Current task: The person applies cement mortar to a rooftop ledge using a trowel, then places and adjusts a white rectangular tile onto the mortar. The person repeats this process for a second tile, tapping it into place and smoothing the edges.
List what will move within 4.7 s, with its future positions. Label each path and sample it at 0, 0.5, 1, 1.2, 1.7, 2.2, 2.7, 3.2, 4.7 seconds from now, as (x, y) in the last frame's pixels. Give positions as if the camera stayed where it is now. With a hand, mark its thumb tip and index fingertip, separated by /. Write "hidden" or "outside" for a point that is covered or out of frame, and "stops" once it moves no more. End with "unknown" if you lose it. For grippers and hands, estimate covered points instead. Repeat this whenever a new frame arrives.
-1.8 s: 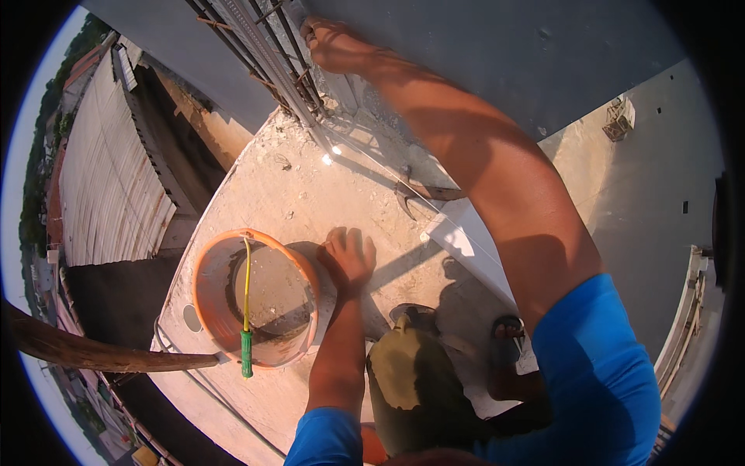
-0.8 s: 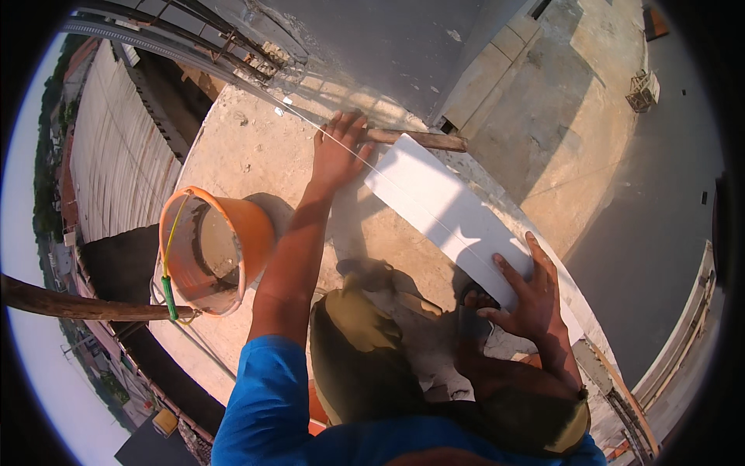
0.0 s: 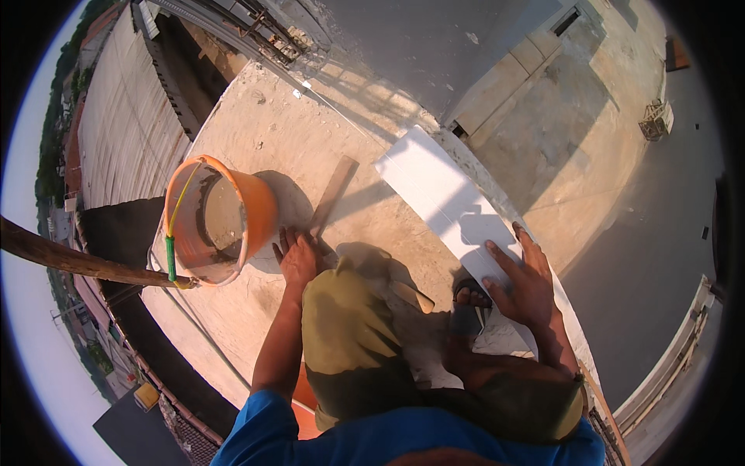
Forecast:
white rectangular block: (452, 207) (456, 197) (458, 207) (459, 208) (466, 211) (428, 138) (395, 114) (362, 104) (385, 137)
wooden-handled hammer: (328, 204) (317, 206) (302, 208) stops
left hand: (311, 242)/(297, 231) (371, 141)/(366, 114) (367, 136)/(368, 119) (372, 154)/(385, 136) (414, 196)/(396, 143) (355, 113)/(348, 104) (313, 82)/(327, 76) (306, 93)/(330, 80) (329, 107)/(356, 78)
right hand: (491, 281)/(489, 248) (485, 290)/(478, 280) (497, 301)/(499, 263) (492, 310)/(492, 271) (499, 298)/(529, 243) (440, 204)/(463, 138) (387, 141)/(400, 79) (366, 143)/(377, 76) (472, 241)/(478, 177)

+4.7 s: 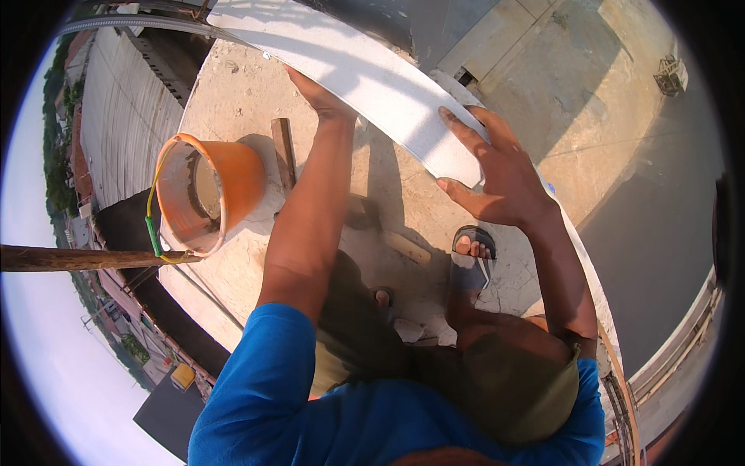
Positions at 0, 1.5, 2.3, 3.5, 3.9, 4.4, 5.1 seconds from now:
white rectangular block: (363, 82) (349, 99) (359, 86) (353, 92) (349, 96) (351, 94) (353, 92)
left hand: (290, 60)/(316, 27) (289, 65)/(313, 42) (267, 63)/(294, 35) (266, 47)/(291, 48) (302, 71)/(336, 72) (333, 75)/(361, 78) (331, 74)/(365, 81)
right hand: (458, 182)/(455, 109) (435, 174)/(466, 134) (440, 168)/(465, 130) (444, 175)/(473, 126) (442, 178)/(468, 139) (445, 175)/(470, 138) (447, 174)/(472, 136)

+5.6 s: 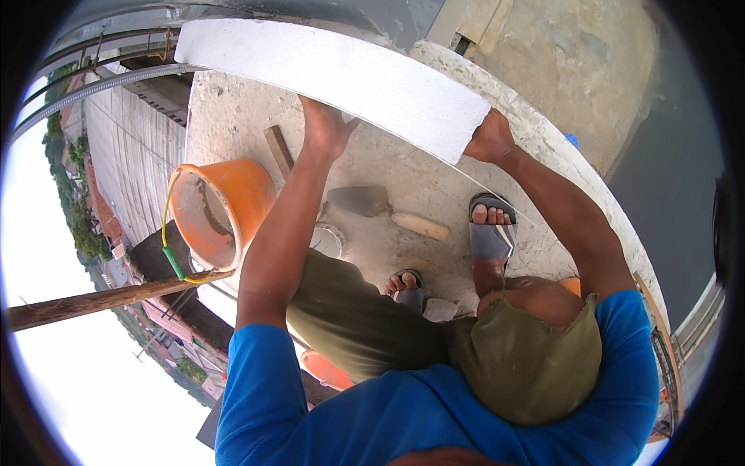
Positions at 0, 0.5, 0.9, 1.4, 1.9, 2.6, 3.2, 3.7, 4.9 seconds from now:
white rectangular block: (343, 76) (355, 73) (348, 72) (352, 72) (349, 74) (347, 74) (389, 104) stops
wooden-handled trowel: (382, 210) (382, 210) (382, 210) (382, 210) (382, 210) (382, 210) (382, 210) (382, 210) (392, 198)
thin white guide string: (442, 162) (442, 162) (442, 162) (442, 162) (442, 162) (442, 162) (481, 152) (444, 191) (464, 119)
left hand: (293, 81)/(326, 73) (297, 79)/(338, 74) (295, 80)/(335, 76) (221, 93)/(250, 83) (212, 72)/(235, 64) (217, 72)/(240, 63) (272, 76)/(281, 64) (271, 91)/(276, 73) (337, 120)/(336, 107)
right hand: (445, 142)/(461, 98) (447, 143)/(462, 98) (447, 143)/(460, 98) (452, 142)/(462, 105) (449, 145)/(467, 97) (450, 144)/(464, 98) (519, 122)/(522, 111) (505, 167)/(511, 180) (425, 233)/(430, 199)

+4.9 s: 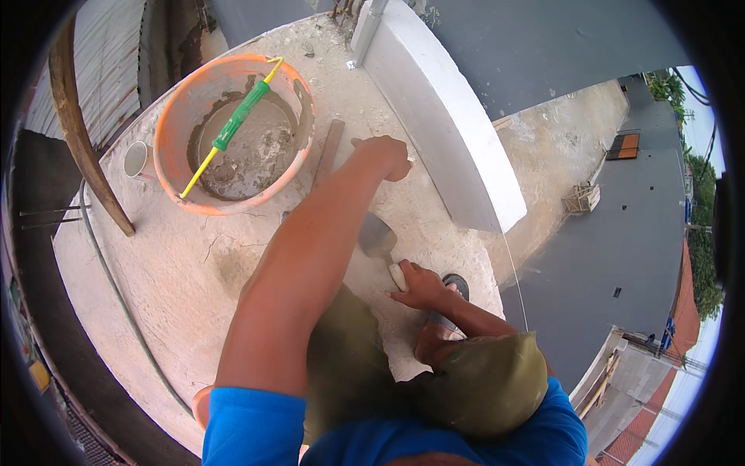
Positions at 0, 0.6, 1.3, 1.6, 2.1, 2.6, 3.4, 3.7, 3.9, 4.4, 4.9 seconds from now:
white rectangular block: (442, 122) (438, 126) (425, 129) (443, 156) (477, 262) (475, 277) (484, 294) stops
wooden-handled trowel: (384, 250) (387, 258) (387, 258) (387, 258) (387, 258) (387, 258) (459, 281) (538, 409) (504, 429) (499, 432) (491, 414)
thin white guide string: (495, 213) (478, 197) (454, 176) (452, 182) (464, 180) (475, 208) (486, 200) stops
left hand: (403, 164)/(395, 155) (416, 145)/(399, 126) (437, 134)/(430, 146) (436, 135)/(433, 146) (466, 167)/(460, 176) (466, 176)/(453, 182) (447, 201)/(416, 191) (480, 266)/(459, 250) (475, 295)/(463, 281) (414, 292)/(419, 279) (430, 292)/(438, 277)
right hand: (393, 292)/(403, 267) (477, 225)/(499, 183) (475, 222)/(489, 180) (495, 267)/(509, 224) (509, 353)/(529, 313) (509, 346)/(519, 306) (466, 317)/(463, 295) (524, 438)/(525, 431) (488, 443)/(487, 444) (483, 444)/(471, 447) (470, 425)/(466, 426)

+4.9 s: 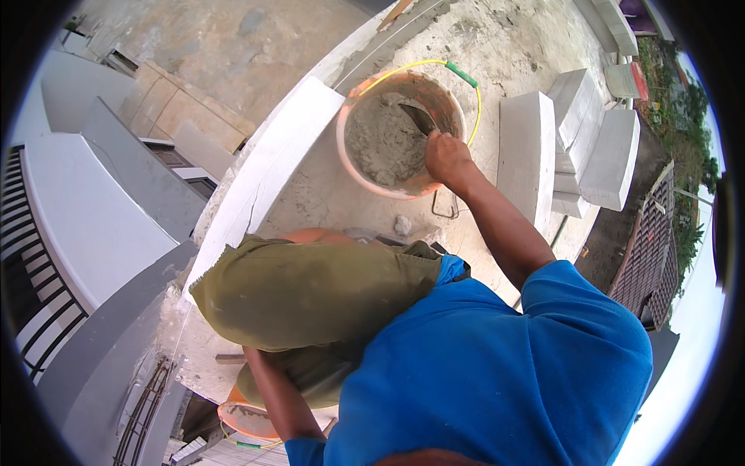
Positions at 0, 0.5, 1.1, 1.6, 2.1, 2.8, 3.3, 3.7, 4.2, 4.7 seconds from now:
wooden-handled trowel: (425, 126) (401, 162) (410, 175) (413, 174) (261, 207) (184, 338) (173, 346) (182, 337) (196, 321) (174, 342)
left hand: (269, 300)/(257, 287) (227, 346)/(220, 341) (237, 366)/(235, 365) (231, 365)/(233, 360) (269, 332)/(257, 331) (264, 311)/(251, 313) (265, 311)/(251, 313) (264, 312)/(250, 314) stops
right hand: (445, 150)/(449, 147) (421, 171)/(430, 173) (431, 200)/(436, 192) (426, 177)/(433, 191) (343, 162)/(366, 171) (189, 338)/(193, 328) (176, 348)/(182, 343) (183, 339)/(190, 333) (195, 320)/(206, 316) (185, 335)/(184, 304)

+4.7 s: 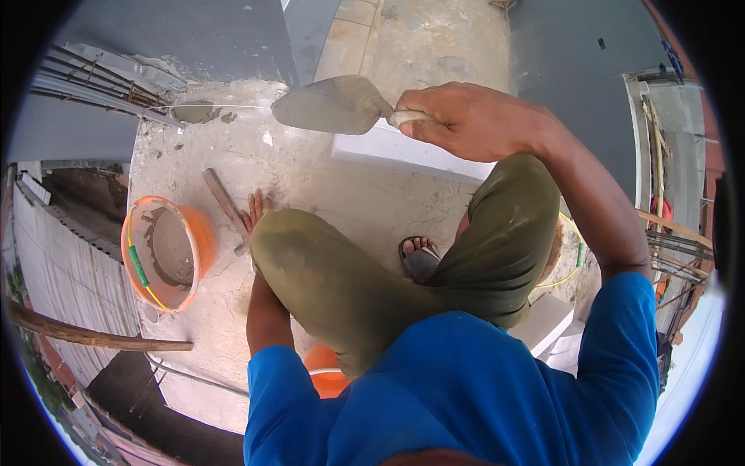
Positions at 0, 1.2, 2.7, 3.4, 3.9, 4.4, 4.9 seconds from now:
wooden-handled trowel: (355, 108) (509, 248) (576, 187) (237, 116) (241, 145) (201, 126) (254, 140)
left hand: (285, 210)/(266, 193) (242, 244)/(219, 231) unknown
right hand: (406, 128)/(409, 119) (518, 255)/(506, 263) (605, 217)/(586, 225) (253, 133)/(258, 120) (248, 147)/(245, 158) (199, 132)/(207, 135) (252, 143)/(262, 149)

